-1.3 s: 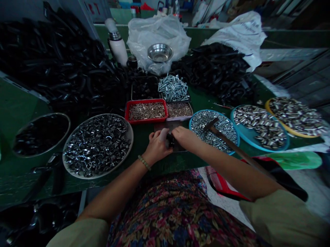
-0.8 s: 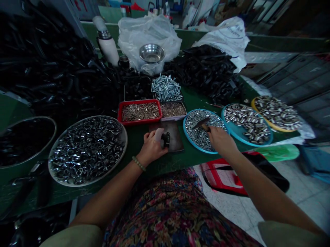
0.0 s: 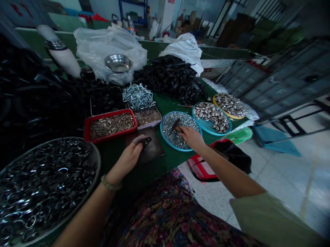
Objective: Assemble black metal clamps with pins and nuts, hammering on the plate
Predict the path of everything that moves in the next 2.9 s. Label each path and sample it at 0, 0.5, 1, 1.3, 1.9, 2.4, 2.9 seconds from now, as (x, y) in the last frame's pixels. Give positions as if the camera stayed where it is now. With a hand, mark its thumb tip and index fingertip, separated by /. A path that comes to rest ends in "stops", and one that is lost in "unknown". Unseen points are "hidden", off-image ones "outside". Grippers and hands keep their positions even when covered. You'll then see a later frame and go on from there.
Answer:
wooden-handled hammer: (179, 129) (196, 125) stops
black clamp lever with bolt: (145, 142) (136, 136) (141, 146) (137, 144) (137, 151) (138, 146) (148, 138)
small shiny metal sleeve: hidden hidden (190, 119) (155, 140) (150, 140) (144, 144) hidden
left hand: (142, 145)/(147, 137) (145, 135)/(134, 127) (142, 136)/(136, 133) (142, 144)/(132, 135) (135, 141)/(131, 137) (148, 146)/(138, 130) (157, 138)/(154, 133)
right hand: (181, 132)/(181, 126) (206, 117)/(204, 118) (192, 116)/(188, 112) (156, 137)/(157, 134) (149, 140)/(150, 138) (147, 143)/(147, 140) (153, 137)/(147, 136)

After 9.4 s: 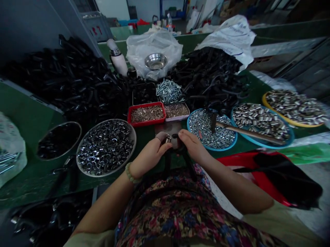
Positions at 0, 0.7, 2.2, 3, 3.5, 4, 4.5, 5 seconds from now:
wooden-handled hammer: (234, 129) (234, 129) (234, 129) (234, 129) (221, 125) (189, 125) (196, 124) hidden
black clamp lever with bolt: (168, 149) (168, 150) (163, 141) (169, 136) (171, 139) (171, 139) (171, 140) (164, 135)
curved black clamp handle: (185, 154) (182, 156) (173, 137) (173, 132) (175, 132) (175, 133) (174, 131) (172, 138)
left hand: (172, 143)/(172, 140) (173, 142)/(172, 138) (144, 108)/(144, 103) (165, 132)/(169, 123) (169, 132)/(174, 127) (166, 141)/(170, 134) (166, 142)/(169, 132) (164, 137)/(163, 139)
right hand: (178, 133)/(179, 142) (179, 131)/(175, 141) (156, 110)/(154, 110) (178, 134)/(177, 132) (221, 128)/(219, 124) (189, 133)/(186, 129) (195, 129)/(193, 125) (184, 113)/(184, 111)

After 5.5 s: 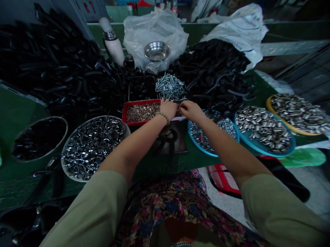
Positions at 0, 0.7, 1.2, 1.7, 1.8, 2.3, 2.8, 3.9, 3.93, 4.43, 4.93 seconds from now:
wooden-handled hammer: hidden (231, 143) (231, 143) (220, 131) (212, 138) (179, 129) (176, 128) (199, 131) (200, 132) (198, 136) (194, 139)
black clamp lever with bolt: (160, 141) (166, 136) (166, 136) (166, 136) (166, 136) (165, 134) (165, 134) (161, 141) (161, 141) (168, 134) (168, 134)
left hand: (177, 106)/(176, 108) (165, 134)/(167, 133) (166, 139)/(166, 137) (167, 144)/(168, 140) (166, 145)/(167, 141) (165, 146)/(168, 140) (164, 145)/(168, 139) (174, 111)/(175, 110) (173, 113)/(175, 112) (170, 138)/(171, 136) (168, 141)/(170, 138)
right hand: (179, 111)/(178, 111) (172, 129)/(171, 129) (184, 132)/(181, 127) (225, 137)/(224, 131) (217, 137)/(214, 130) (187, 136)/(184, 133) (185, 135)/(183, 134) (199, 140)/(196, 139) (199, 140)/(196, 139) (197, 144)/(193, 143) (194, 147)/(189, 145)

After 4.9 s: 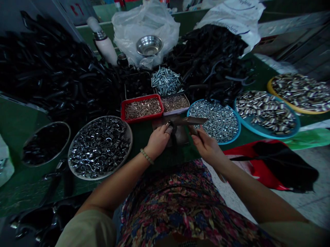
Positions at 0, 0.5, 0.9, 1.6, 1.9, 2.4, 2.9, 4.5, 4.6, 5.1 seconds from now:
wooden-handled hammer: (191, 128) (191, 129) (186, 128) (215, 129) (228, 129) stops
black clamp lever with bolt: (168, 128) (168, 128) (161, 134) (161, 134) (161, 134) (167, 133) (169, 137) (44, 184) (49, 179) hidden
curved black clamp handle: (174, 137) (174, 139) (172, 137) (172, 135) (172, 135) (178, 133) (184, 142) hidden hidden hidden
left hand: (168, 135)/(170, 131) (169, 136)/(169, 135) (162, 144)/(162, 134) (72, 133)/(72, 128) (64, 138)/(66, 137) (64, 137)/(66, 135) (156, 138)/(154, 135) (49, 185)/(53, 183) (49, 186)/(53, 183) (117, 100)/(118, 99)
right hand: (193, 136)/(189, 136) (192, 139)/(188, 137) (185, 137)/(181, 132) unknown

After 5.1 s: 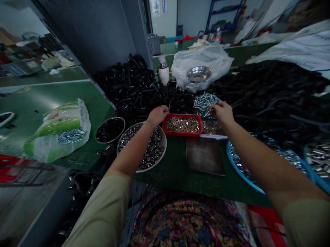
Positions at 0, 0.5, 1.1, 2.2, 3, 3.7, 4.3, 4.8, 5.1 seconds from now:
silver bolt: (212, 110) (223, 145) (206, 154) (190, 159) (239, 171) (257, 173) (238, 178) (221, 161) (221, 158)
small black clamp fitting: hidden hidden (200, 157) (194, 167) (243, 182) (261, 185) (248, 187) (231, 172) (230, 168)
left hand: (167, 113)/(167, 112) (185, 110)/(187, 108) (203, 162)/(203, 153) (147, 151)/(148, 150) (238, 170)/(234, 157) (253, 163)/(257, 159) (236, 175)/(238, 175) (222, 165)/(236, 162) (162, 122)/(164, 120)
right hand: (211, 107)/(212, 107) (222, 147)/(224, 144) (206, 161)/(206, 152) (195, 167)/(193, 163) (249, 189)/(242, 176) (266, 189)/(258, 179) (246, 186)/(237, 179) (232, 173)/(228, 167) (232, 169)/(228, 163)

